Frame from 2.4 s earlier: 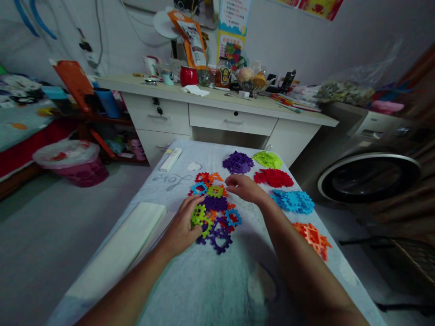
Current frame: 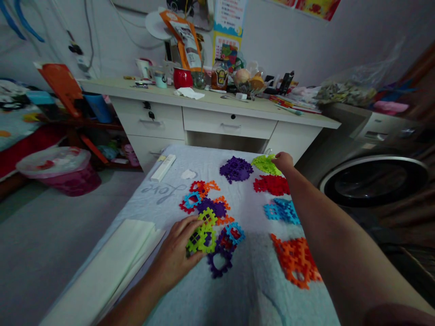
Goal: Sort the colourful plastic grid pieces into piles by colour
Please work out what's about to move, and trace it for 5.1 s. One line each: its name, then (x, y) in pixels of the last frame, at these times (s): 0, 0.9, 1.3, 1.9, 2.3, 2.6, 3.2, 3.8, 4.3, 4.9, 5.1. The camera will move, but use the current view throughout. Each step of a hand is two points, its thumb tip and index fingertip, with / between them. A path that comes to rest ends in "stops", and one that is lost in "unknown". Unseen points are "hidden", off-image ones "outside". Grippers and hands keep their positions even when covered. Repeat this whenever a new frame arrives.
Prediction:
lime green grid piece with hole: (207, 241) (207, 241) (205, 249) (222, 230) (235, 220) (237, 222) (256, 184) (272, 160) (270, 160) hidden hidden
right hand: (274, 161)/(276, 158) (239, 195)/(235, 191) (208, 260)/(209, 229) (227, 230)/(221, 229) (243, 213)/(237, 216) (233, 224)/(240, 209) (252, 188)/(256, 179) (275, 160)/(275, 158) (278, 161)/(275, 158) (241, 235)/(235, 221) (239, 247)/(235, 231)

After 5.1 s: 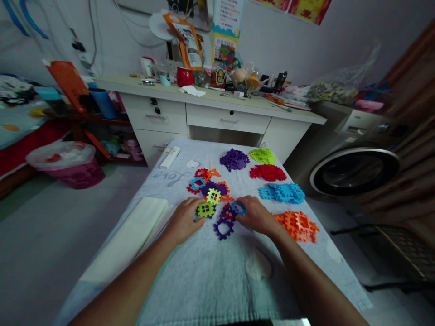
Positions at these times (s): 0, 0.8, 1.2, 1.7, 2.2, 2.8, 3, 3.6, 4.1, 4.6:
blue square grid piece: (238, 207) (245, 200) (261, 191) (264, 193) stops
small purple grid piece with hole: (228, 214) (228, 214) (228, 214) (228, 214) (229, 213) (232, 205) (235, 202) (236, 199) (243, 170) (243, 169)
left hand: (202, 217)/(207, 202) (203, 217)/(207, 203) (203, 217)/(207, 203) (203, 218)/(207, 203) (203, 217)/(207, 202) (206, 212)/(204, 199) (201, 212)/(204, 199) (202, 181)/(201, 175) (204, 187)/(203, 180) (204, 181)/(202, 175)
right hand: (238, 217)/(234, 205) (244, 205)/(247, 194) (260, 196)/(263, 188) (267, 193)/(269, 188) (229, 223)/(227, 209) (233, 214)/(230, 199) (236, 210)/(235, 195) (236, 206)/(237, 196) (237, 172)/(240, 168) (240, 173)/(240, 168)

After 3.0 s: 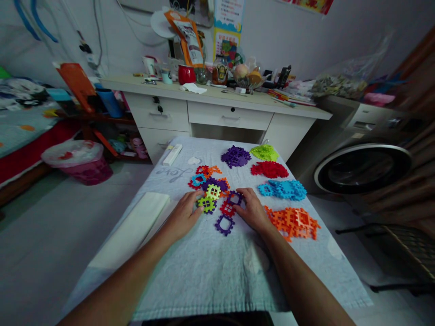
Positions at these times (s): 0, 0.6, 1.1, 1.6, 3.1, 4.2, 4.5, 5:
small purple grid piece with hole: (235, 197) (236, 195) (243, 166) (244, 165) hidden hidden hidden hidden
purple grid piece: hidden (220, 185) (220, 185) (220, 185) (215, 180) (233, 165) (231, 163) (232, 159)
left hand: (201, 207)/(204, 194) (202, 177)/(201, 171) (205, 183)/(203, 176) (204, 177)/(203, 171) (199, 177)/(201, 172) (201, 180)/(202, 173) stops
right hand: (235, 206)/(234, 191) (236, 202)/(237, 191) (237, 168)/(240, 164) (241, 169)/(241, 164) (210, 184)/(213, 181) (234, 161)/(238, 163) (231, 159)/(235, 160) (230, 162)/(232, 158)

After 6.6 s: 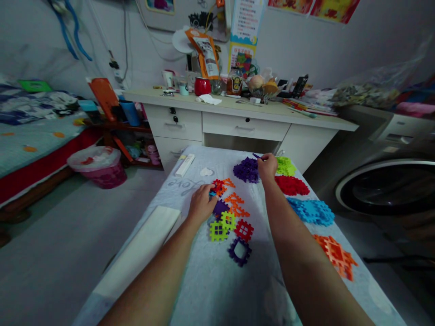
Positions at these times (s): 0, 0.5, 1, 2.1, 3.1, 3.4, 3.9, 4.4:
orange triangular grid piece: (234, 200) (234, 200) (234, 200) (238, 196) (306, 249) (305, 250) (287, 247) (287, 244)
right hand: (261, 160)/(261, 159) (256, 168)/(253, 163) (235, 190)/(235, 190) (242, 193)/(241, 191) (308, 246)/(299, 248) (311, 247)/(296, 245) (288, 243)/(283, 240) (285, 247)/(279, 236)

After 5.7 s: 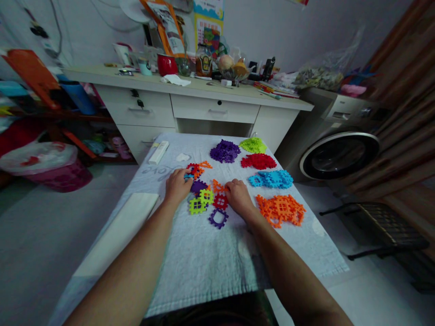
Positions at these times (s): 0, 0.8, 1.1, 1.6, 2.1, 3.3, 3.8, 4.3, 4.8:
orange triangular grid piece: (219, 187) (299, 213) (301, 210) (298, 211) hidden hidden hidden hidden hidden
red window grid piece: (221, 202) (221, 202) (221, 202) (221, 202) (223, 206) (230, 193) (259, 162) (264, 156) hidden
right hand: (229, 190)/(226, 190) (296, 209)/(297, 210) (296, 206)/(295, 204) (231, 203)/(225, 200) (231, 201)/(226, 199) (231, 197)/(234, 185) (255, 168)/(255, 163) (265, 156)/(267, 156) (239, 165)/(238, 165)

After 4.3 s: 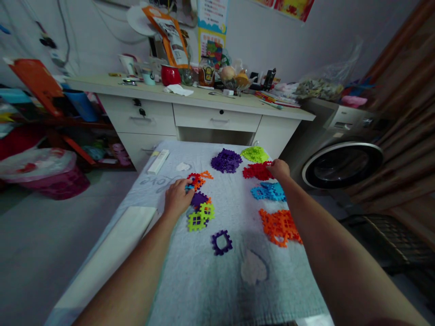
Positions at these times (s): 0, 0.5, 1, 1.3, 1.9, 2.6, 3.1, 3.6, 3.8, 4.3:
solid purple square grid piece: (198, 200) (198, 200) (198, 200) (199, 201) (205, 198) (217, 192) (218, 198) (230, 158) (229, 153) (229, 157)
right hand: (268, 167)/(269, 167) (242, 177)/(240, 177) (208, 204)/(201, 191) (208, 204)/(202, 193) (215, 195)/(209, 191) (217, 196)/(213, 184) (224, 205)/(211, 194) (226, 159)/(230, 156) (228, 154)/(230, 152) (231, 159)/(229, 156)

